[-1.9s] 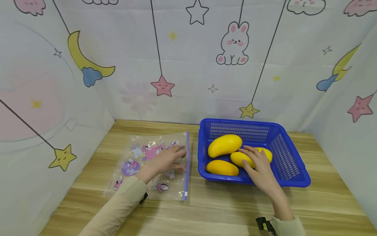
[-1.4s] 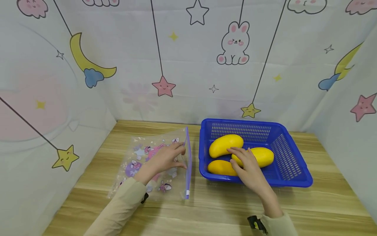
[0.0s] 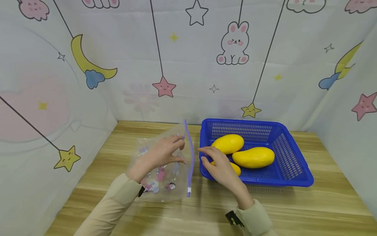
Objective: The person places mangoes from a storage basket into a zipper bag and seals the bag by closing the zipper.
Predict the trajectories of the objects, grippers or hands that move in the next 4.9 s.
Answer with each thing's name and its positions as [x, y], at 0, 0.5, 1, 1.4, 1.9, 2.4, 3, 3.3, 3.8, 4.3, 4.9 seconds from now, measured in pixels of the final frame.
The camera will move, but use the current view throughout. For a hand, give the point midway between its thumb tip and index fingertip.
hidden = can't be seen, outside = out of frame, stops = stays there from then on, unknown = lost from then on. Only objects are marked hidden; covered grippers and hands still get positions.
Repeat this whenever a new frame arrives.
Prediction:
clear zipper bag with cartoon prints: [161, 167] [165, 167] [167, 166] [167, 164] [167, 163] [169, 161] [169, 158] [169, 159] [167, 160] [166, 163] [163, 162]
left hand: [181, 156] [182, 154] [182, 152] [180, 145] [178, 142] [175, 139] [169, 136] stops
right hand: [196, 153] [192, 152] [194, 149] [195, 149] [196, 148] [199, 148] [202, 147] [202, 146] [197, 144] [195, 142] [207, 142]

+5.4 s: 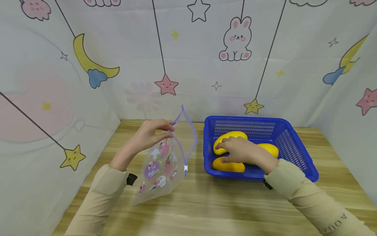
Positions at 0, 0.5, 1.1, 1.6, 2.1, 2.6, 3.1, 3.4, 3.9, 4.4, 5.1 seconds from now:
clear zipper bag with cartoon prints: [164, 161] [165, 160] [167, 159] [166, 160] [167, 160] [167, 160] [169, 158] [169, 159] [171, 158] [172, 159] [178, 163]
orange-yellow mango: [229, 165] [229, 165] [229, 166] [229, 166] [229, 165] [227, 158] [226, 146] [225, 141] [214, 134] [201, 133] [199, 133]
left hand: [170, 134] [172, 133] [173, 133] [173, 133] [174, 134] [175, 133] [176, 132] [177, 132] [179, 132] [180, 132] [182, 130]
right hand: [214, 154] [217, 159] [217, 164] [217, 164] [217, 163] [216, 153] [215, 139] [215, 131] [207, 122] [193, 121] [189, 121]

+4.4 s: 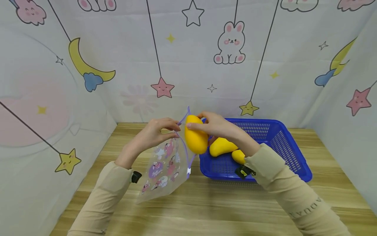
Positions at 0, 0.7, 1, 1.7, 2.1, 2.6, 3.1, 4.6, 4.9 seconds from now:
clear zipper bag with cartoon prints: [168, 161] [174, 164] [174, 164] [178, 159] stops
orange-yellow mango: [196, 134] [194, 135] [195, 135] [172, 165] [169, 168] stops
left hand: [176, 134] [177, 132] [177, 133] [174, 128] [169, 125] stops
right hand: [189, 123] [185, 123] [185, 125] [193, 126] [203, 124] [210, 126] [213, 128] [213, 138] [212, 140]

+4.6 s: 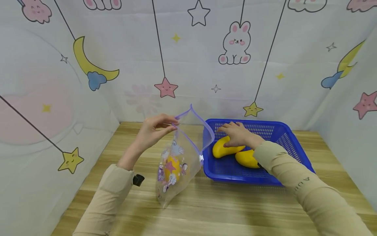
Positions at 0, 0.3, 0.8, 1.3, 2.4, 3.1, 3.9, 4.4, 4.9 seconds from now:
right hand: [216, 139] [215, 140] [217, 145] [218, 148] [218, 147] [219, 145] [220, 143] stops

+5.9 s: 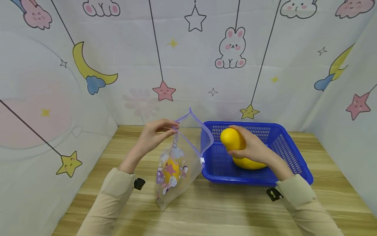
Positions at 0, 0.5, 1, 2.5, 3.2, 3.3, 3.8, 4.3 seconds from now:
yellow mango: [233, 142] [235, 140] [233, 136] [212, 122] [201, 127] [200, 128] [196, 134] [193, 138]
right hand: [225, 139] [227, 134] [228, 129] [208, 113] [196, 118] [195, 118] [190, 121] [187, 123]

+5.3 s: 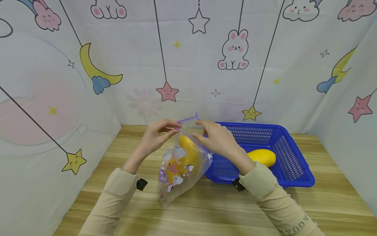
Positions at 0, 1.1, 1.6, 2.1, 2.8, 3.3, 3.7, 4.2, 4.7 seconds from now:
right hand: [190, 129] [211, 127] [215, 131] [221, 133] [228, 139] [233, 147] [237, 152] [242, 154] [242, 157]

